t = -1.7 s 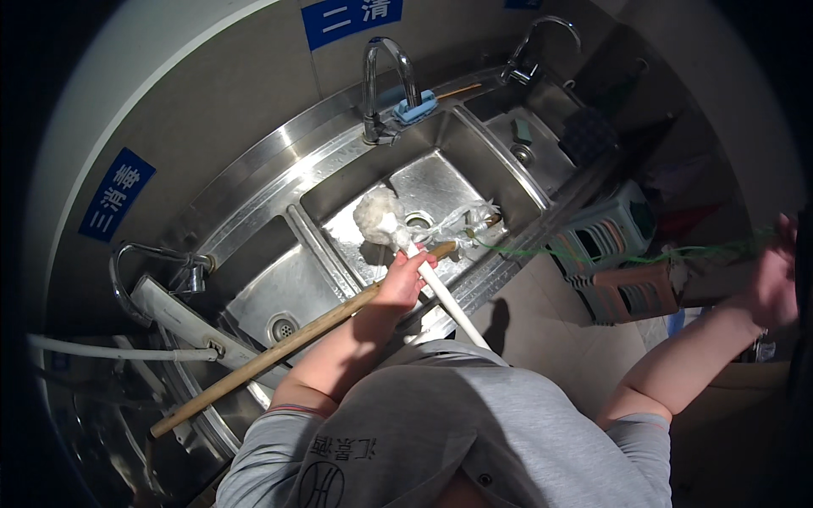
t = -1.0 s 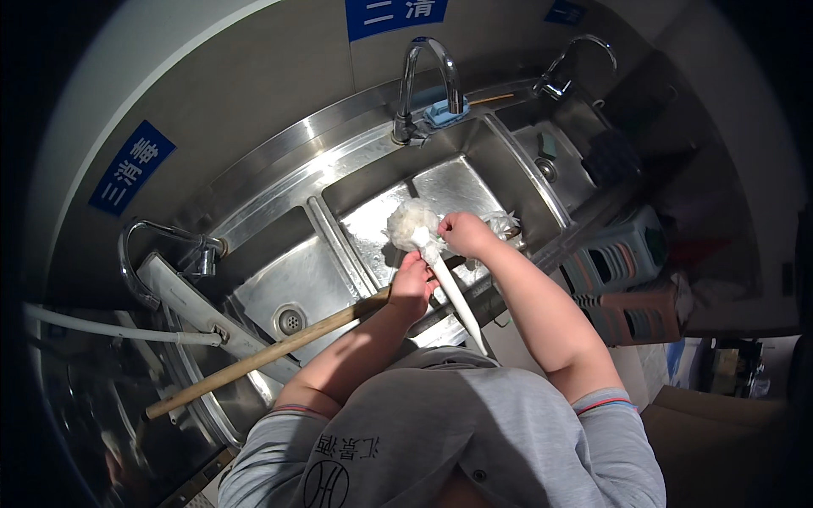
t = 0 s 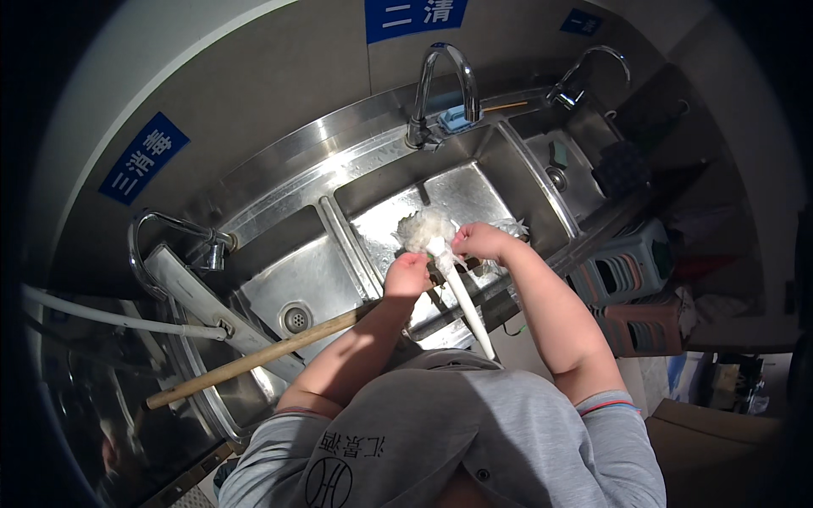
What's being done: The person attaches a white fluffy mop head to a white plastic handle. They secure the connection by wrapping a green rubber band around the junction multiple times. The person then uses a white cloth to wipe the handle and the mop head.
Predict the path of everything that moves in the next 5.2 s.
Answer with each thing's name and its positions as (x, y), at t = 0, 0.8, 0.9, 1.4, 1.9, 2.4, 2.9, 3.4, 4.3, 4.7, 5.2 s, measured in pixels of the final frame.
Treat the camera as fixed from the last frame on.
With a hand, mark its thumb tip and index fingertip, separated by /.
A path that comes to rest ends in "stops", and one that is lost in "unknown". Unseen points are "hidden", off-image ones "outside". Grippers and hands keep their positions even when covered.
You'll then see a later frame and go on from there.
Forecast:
white fluffy mop brush with plastic handle: (448, 269) (458, 281) (459, 285) (480, 317) (476, 321) (471, 304) (477, 310) (491, 323) stops
green plastic string: hidden (487, 254) (489, 264) (523, 274) (510, 299) (551, 280) (540, 273) (525, 274) (523, 231) (541, 231) (538, 202)
left hand: (427, 254)/(430, 261) (425, 263)/(425, 266) (426, 268)/(426, 272) (470, 311)/(471, 317) (465, 304)/(470, 311) (459, 287)/(457, 291) (464, 298)/(466, 311) (502, 297)/(498, 291) (400, 180)/(408, 185) (483, 209)/(486, 174) (430, 205)/(424, 212)
right hand: (456, 249)/(458, 247) (479, 237)/(481, 241) (479, 251)/(480, 250) (486, 296)/(483, 296) (514, 302)/(514, 301) (570, 243)/(566, 238) (548, 244)/(543, 234) (533, 246)/(531, 238) (572, 260)/(567, 264) (562, 239)/(558, 239) (595, 209)/(592, 216)

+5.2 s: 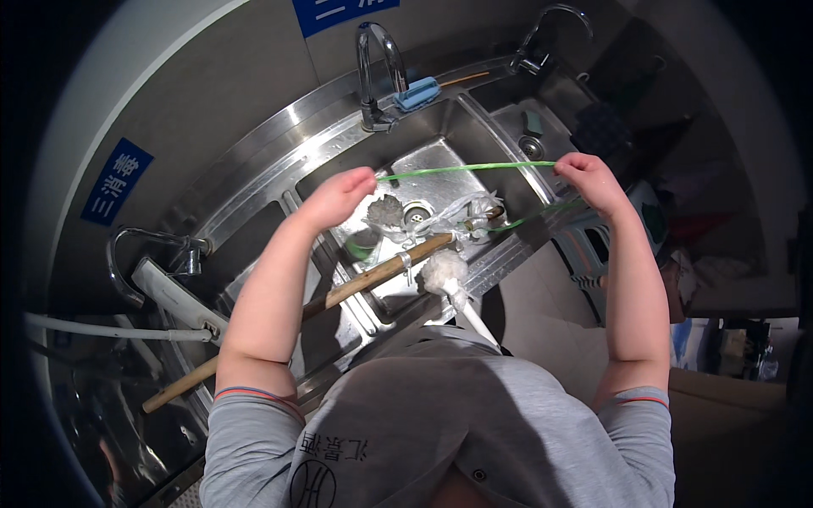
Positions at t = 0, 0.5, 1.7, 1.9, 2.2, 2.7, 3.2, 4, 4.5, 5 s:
white fluffy mop brush with plastic handle: (459, 297) (459, 297) (460, 295) (453, 282) (449, 275) (450, 276) (455, 276) (469, 275) (471, 279) (472, 283)
green plastic string: (489, 166) (445, 203) (491, 241) (482, 234) (484, 231) (485, 228) (475, 224) (466, 226) (459, 231) (452, 236)
left hand: (375, 184)/(372, 192) (380, 197)/(381, 206) (447, 292)/(449, 290) (444, 282)/(446, 272) (439, 274)/(445, 262) (423, 255)/(420, 262) (448, 253)/(438, 261) (461, 250)/(464, 251) (470, 259)/(473, 257) (472, 257)/(473, 267)
right hand: (558, 167)/(555, 176) (530, 174)/(535, 148) (464, 275)/(464, 280) (467, 261)/(469, 265) (440, 267)/(433, 258) (451, 259)/(457, 262) (453, 257)/(458, 251) (467, 245)/(471, 242) (463, 248)/(463, 239) (488, 220)/(484, 202)

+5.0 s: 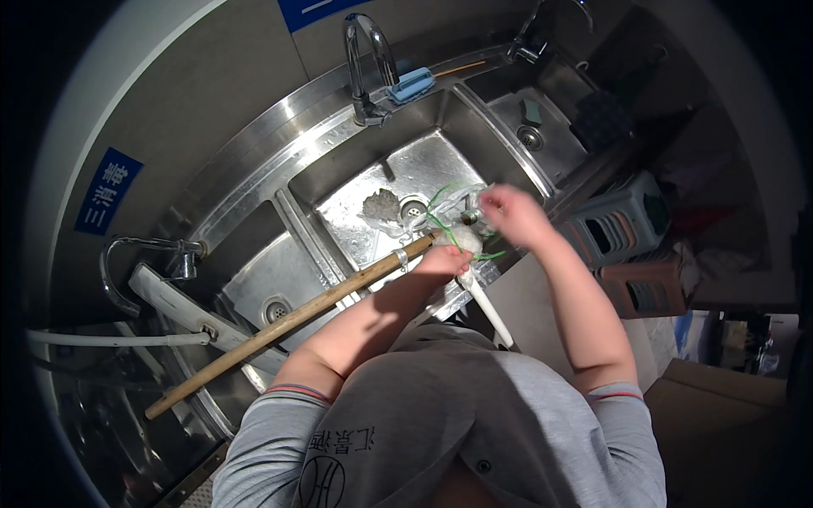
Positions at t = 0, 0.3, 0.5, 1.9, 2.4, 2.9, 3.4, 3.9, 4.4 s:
green plastic string: (450, 232) (466, 217) (469, 228) (473, 233) (493, 228) (479, 235) (480, 229) (475, 237) (496, 255)
left hand: (470, 253)/(471, 263) (471, 258)/(473, 267) (469, 251)/(474, 257) (462, 275)/(462, 286) (463, 250)/(470, 262) (468, 257)/(475, 248) (476, 260)/(479, 262) (481, 266)/(483, 262) (471, 262)/(474, 260)
right hand: (486, 216)/(482, 197) (480, 266)/(477, 258) (480, 275)/(486, 278) (485, 244)/(483, 255) (506, 241)/(497, 248) (494, 252)/(492, 250) (485, 265)/(483, 258) (491, 270)/(483, 247) (521, 256)/(517, 250)

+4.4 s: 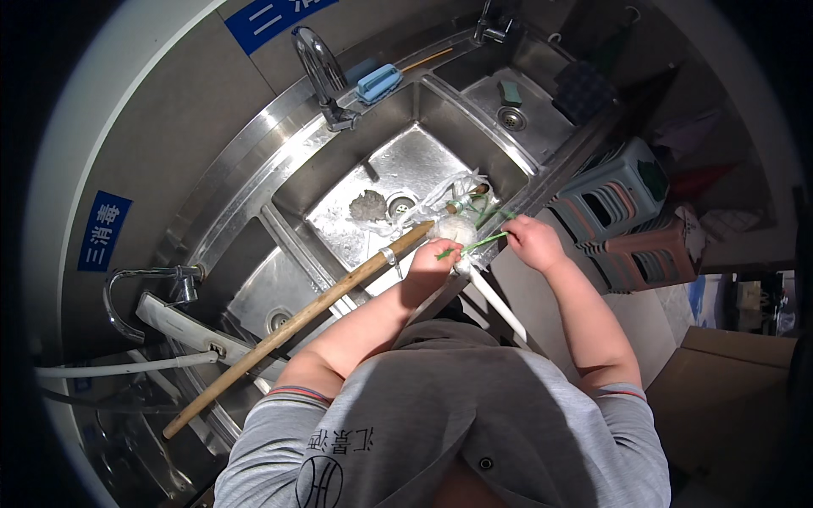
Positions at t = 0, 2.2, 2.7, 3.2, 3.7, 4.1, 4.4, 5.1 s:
white fluffy mop brush with plastic handle: (471, 272) (467, 273) (462, 270) (463, 273) (467, 274) (469, 276) (465, 271) (459, 250)
green plastic string: (483, 241) (481, 222) (482, 225) (481, 228) (488, 231) (491, 231) (486, 233) (459, 216)
left hand: (458, 252)/(461, 249) (459, 263)/(464, 260) (455, 263)/(454, 261) (461, 268)/(455, 266) (447, 275)/(446, 277) (452, 280)/(450, 277) (458, 268)/(461, 273) (447, 226)/(455, 211)
right hand: (509, 240)/(504, 234) (461, 261)/(462, 262) (464, 264)/(465, 263) (464, 265)/(459, 264) (474, 253)/(477, 255) (475, 249)/(478, 252) (468, 257)/(465, 260) (475, 215)/(474, 213)

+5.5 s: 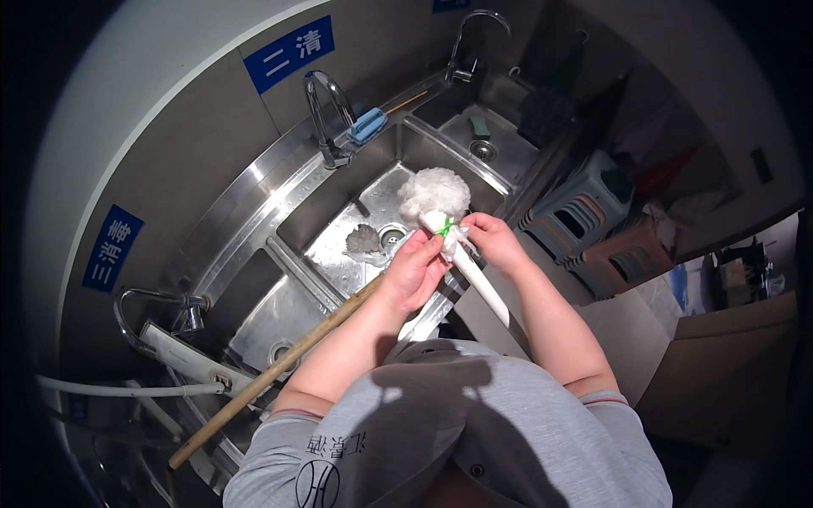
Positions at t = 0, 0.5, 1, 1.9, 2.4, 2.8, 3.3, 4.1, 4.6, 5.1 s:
white fluffy mop brush with plastic handle: (455, 249) (461, 248) (447, 238) (448, 246) (457, 247) (446, 232) (441, 245) (444, 250) (449, 245) (454, 258)
green plastic string: (447, 229) (453, 228) (437, 254) (449, 288) (451, 281) (432, 248) (445, 225) (438, 241) (441, 236) (453, 240)
left hand: (439, 235)/(450, 224) (447, 238)/(456, 234) (438, 224)/(437, 230) (435, 232)/(441, 225) (442, 235)/(447, 230) (433, 216)/(430, 222) (427, 227)/(430, 227) (433, 235)/(435, 228) (436, 223)/(429, 231) (439, 239)/(437, 238)
right hand: (460, 226)/(454, 226) (439, 241)/(438, 250) (455, 272)/(453, 254) (450, 226)/(451, 230) (435, 245)/(430, 249) (435, 267)/(441, 244) (465, 209)/(471, 211) (429, 242)/(430, 241) (419, 272)/(429, 251) (468, 220)/(472, 219)

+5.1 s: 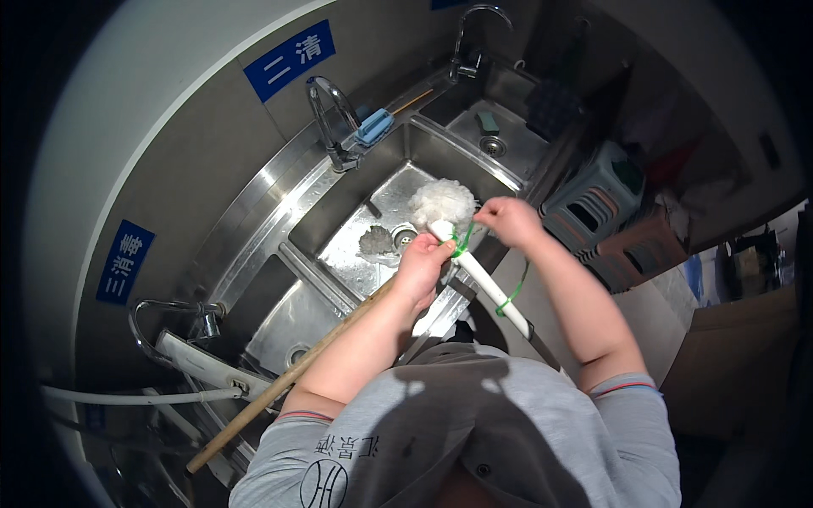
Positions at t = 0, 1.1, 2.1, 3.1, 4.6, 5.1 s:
white fluffy mop brush with plastic handle: (465, 259) (458, 251) (456, 242) (463, 213) stops
green plastic string: (464, 241) (448, 253) (447, 228) (462, 193) (479, 213) (479, 209)
left hand: (449, 241)/(448, 240) (447, 235)/(443, 237) (442, 236)/(451, 230) (444, 206)/(456, 207) (449, 215)/(472, 212) (453, 216)/(463, 208)
right hand: (478, 220)/(482, 219) (440, 277)/(434, 279) (451, 217)/(450, 223) (495, 138)/(484, 127) (418, 191)/(414, 191) (421, 226)/(424, 231)

